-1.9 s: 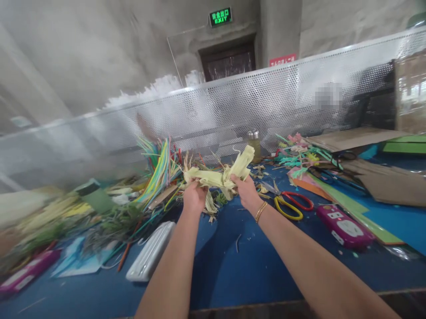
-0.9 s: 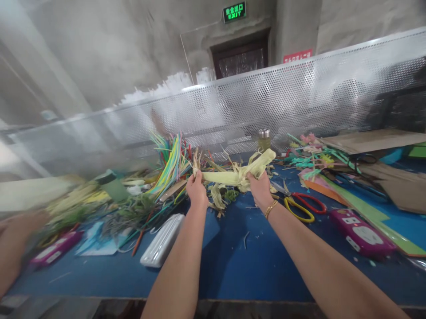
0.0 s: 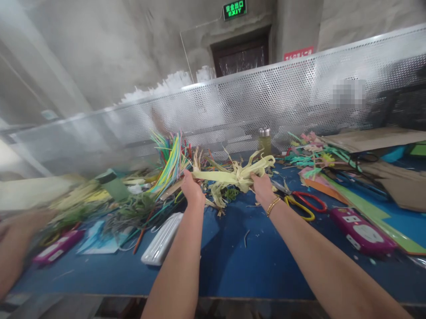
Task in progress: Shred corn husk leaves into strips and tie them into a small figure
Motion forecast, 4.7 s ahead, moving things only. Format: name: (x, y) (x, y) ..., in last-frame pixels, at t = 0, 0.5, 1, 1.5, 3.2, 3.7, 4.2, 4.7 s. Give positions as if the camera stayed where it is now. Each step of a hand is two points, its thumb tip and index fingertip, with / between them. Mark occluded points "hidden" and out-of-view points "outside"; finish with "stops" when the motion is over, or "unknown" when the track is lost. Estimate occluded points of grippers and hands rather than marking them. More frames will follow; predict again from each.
pale yellow corn husk bunch: (234, 175) (226, 180) (245, 177) (242, 177) (235, 179) (230, 175) (219, 179) (208, 184)
left hand: (185, 170)/(194, 173) (208, 166)/(218, 171) (240, 190)/(242, 191) (244, 192)/(236, 186) (227, 173)/(234, 176) (225, 172)/(222, 172) unknown
right hand: (250, 172)/(253, 170) (231, 181)/(233, 179) (251, 166)/(248, 169) (253, 165)/(249, 172) (251, 167)/(254, 175) (249, 165)/(251, 166) (238, 174)/(243, 173) (236, 172)/(241, 172)

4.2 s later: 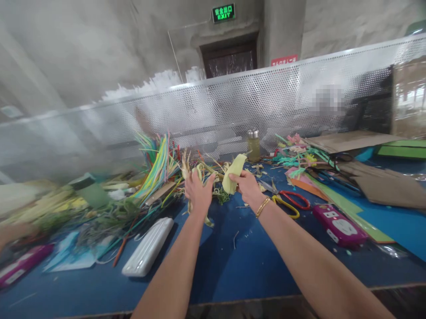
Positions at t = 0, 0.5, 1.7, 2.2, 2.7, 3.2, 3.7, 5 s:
pale yellow corn husk bunch: (208, 182) (196, 186) (196, 186) (183, 184) (184, 189) stops
broad pale corn husk leaves: (234, 173) (230, 176) (255, 178) (242, 192) (227, 207) (219, 194) (216, 188) (214, 185)
tan spiky corn husk figure: hidden hidden (229, 170) (199, 173) (211, 172) stops
right hand: (227, 175)/(232, 174) (226, 174)/(231, 174) (257, 164)/(253, 167) unknown

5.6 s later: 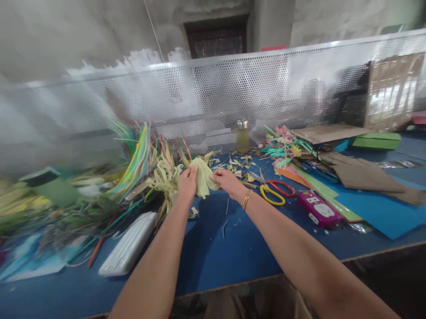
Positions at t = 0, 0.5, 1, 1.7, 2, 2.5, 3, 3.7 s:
broad pale corn husk leaves: (202, 175) (208, 175) (205, 179) (216, 167) (193, 166) (203, 170) (217, 176) (229, 169)
left hand: (197, 166)/(199, 173) (209, 169)/(208, 172) (188, 163)/(185, 163) unknown
right hand: (209, 176)/(213, 180) (211, 172)/(211, 174) (210, 186)/(214, 186) (227, 167)/(224, 168) (209, 184)/(203, 182) (216, 170)/(216, 171) (215, 169)/(217, 174) (230, 162)/(233, 170)

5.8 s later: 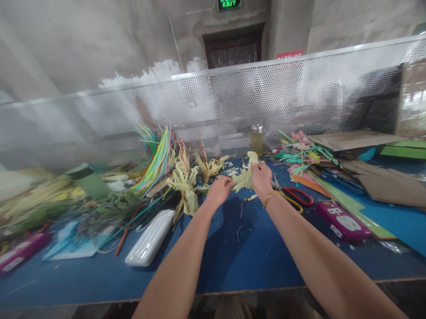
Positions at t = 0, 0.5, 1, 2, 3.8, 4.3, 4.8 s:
pale yellow corn husk bunch: (184, 183) (184, 183) (183, 183) (213, 174) (238, 177) (220, 176) (216, 200)
broad pale corn husk leaves: (246, 173) (250, 173) (253, 173) (245, 183) (254, 162) (248, 170) (240, 181)
left hand: (235, 183)/(233, 188) (234, 190)/(233, 193) (198, 182)/(194, 179) (209, 169)/(206, 166) (241, 184)/(231, 191) (223, 165)/(228, 168) (238, 176)/(238, 180)

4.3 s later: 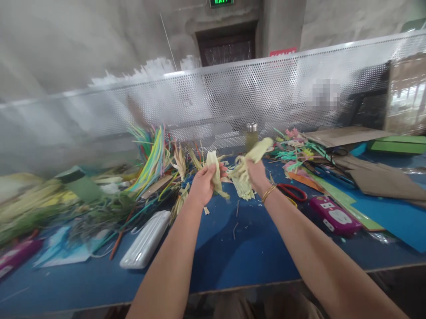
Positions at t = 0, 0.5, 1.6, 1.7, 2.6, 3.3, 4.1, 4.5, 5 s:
pale yellow corn husk bunch: (214, 175) (208, 201) stops
broad pale corn husk leaves: (243, 169) (235, 179) (242, 175) (244, 174) (236, 176) (237, 174) (228, 173) stops
left hand: (217, 164)/(222, 167) (232, 174)/(233, 178) (215, 186)/(219, 186) (214, 185)/(218, 185) (232, 179)/(230, 188) (218, 176)/(218, 180) (196, 165)/(195, 172) (188, 163)/(190, 171) (184, 162)/(190, 175)

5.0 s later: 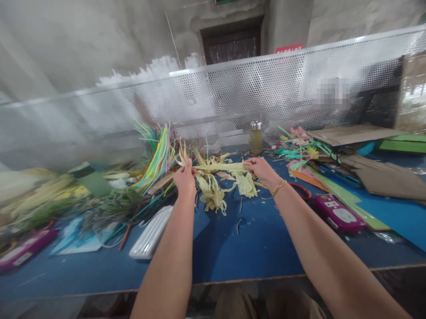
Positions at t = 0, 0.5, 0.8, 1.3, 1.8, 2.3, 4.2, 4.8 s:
broad pale corn husk leaves: (232, 170) (239, 165) (216, 170) (219, 180) (213, 186) (213, 187) (223, 170) (217, 181)
left hand: (190, 159)/(195, 171) (211, 161)/(213, 171) (221, 168)/(218, 169) (224, 170)/(221, 171) (204, 162)/(201, 166) (195, 162)/(194, 168) (231, 171)/(228, 172) (199, 159)/(206, 165)
right hand: (243, 168)/(243, 166) (243, 168)/(245, 165) (225, 179)/(227, 177) (223, 184)/(227, 185) (220, 193)/(225, 193) (221, 193)/(228, 193) (228, 180)/(234, 181) (226, 188)/(230, 186)

